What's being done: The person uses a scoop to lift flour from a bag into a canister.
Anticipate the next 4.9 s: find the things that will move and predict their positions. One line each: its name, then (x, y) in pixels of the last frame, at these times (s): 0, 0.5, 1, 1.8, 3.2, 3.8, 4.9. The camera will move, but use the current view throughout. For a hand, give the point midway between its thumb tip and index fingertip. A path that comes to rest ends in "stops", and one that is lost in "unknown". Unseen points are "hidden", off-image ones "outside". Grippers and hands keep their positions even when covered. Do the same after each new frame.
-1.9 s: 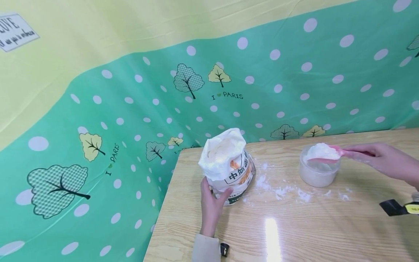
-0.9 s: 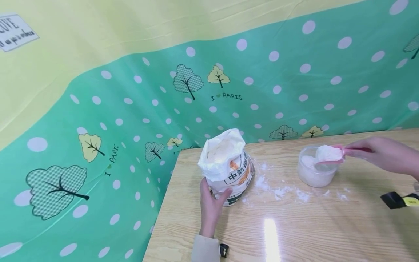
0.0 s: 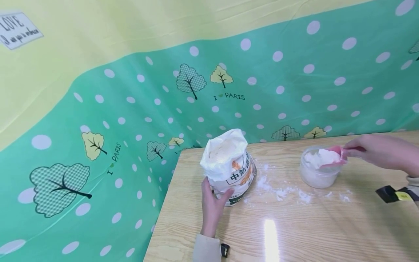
pink plastic scoop: (337, 156) (338, 153) (340, 152) (333, 136) (279, 131) (260, 126) (233, 142)
right hand: (348, 154) (348, 153) (350, 151) (345, 136) (285, 132) (265, 129) (239, 141)

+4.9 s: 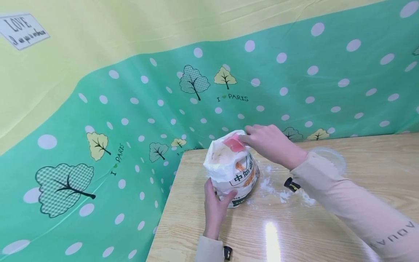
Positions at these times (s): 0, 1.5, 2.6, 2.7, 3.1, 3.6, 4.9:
pink plastic scoop: (237, 143) (227, 140) (224, 145) (223, 146) (223, 147) (224, 148) (223, 157)
right hand: (243, 142) (238, 142) (235, 143) (235, 143) (233, 144) (233, 145) (218, 156)

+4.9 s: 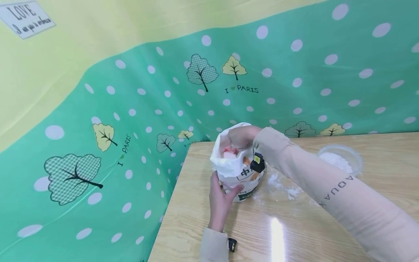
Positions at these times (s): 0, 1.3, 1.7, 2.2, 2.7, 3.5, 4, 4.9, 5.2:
pink plastic scoop: (230, 151) (234, 147) (237, 144) (238, 143) (241, 141) (242, 138) (242, 137) (249, 135) (254, 135)
right hand: (224, 150) (237, 142) (243, 138) (245, 137) (251, 137) (250, 136) (251, 135) (260, 134) (268, 133)

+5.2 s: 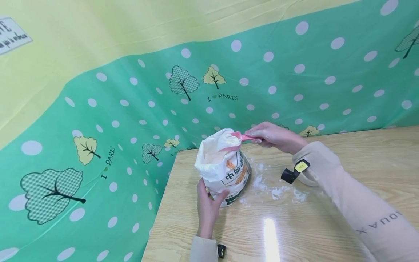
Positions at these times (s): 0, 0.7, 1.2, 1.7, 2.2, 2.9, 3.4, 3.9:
pink plastic scoop: (234, 140) (242, 141) (252, 139) (262, 140) (274, 141) (291, 142) (306, 144) (320, 148)
right hand: (247, 137) (256, 138) (264, 138) (277, 141) (289, 143) (310, 144) (321, 144) (340, 150)

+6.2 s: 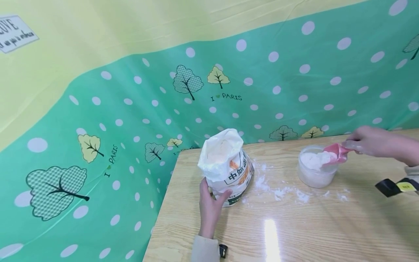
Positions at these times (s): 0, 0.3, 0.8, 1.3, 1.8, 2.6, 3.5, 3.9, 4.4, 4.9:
pink plastic scoop: (336, 154) hidden hidden hidden (327, 137) (290, 131) (244, 132) (233, 138) (228, 142) (225, 139)

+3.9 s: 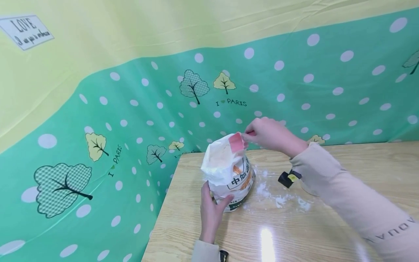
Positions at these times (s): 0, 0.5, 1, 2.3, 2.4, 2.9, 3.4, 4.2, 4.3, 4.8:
pink plastic scoop: (239, 142) (234, 146) (230, 143) (223, 147) (223, 147) (223, 154) (223, 160) (222, 163) (222, 162) (223, 157)
right hand: (244, 142) (237, 146) (235, 147) (225, 147) (225, 148) (224, 152) (215, 162) (218, 161) (219, 160) (225, 152)

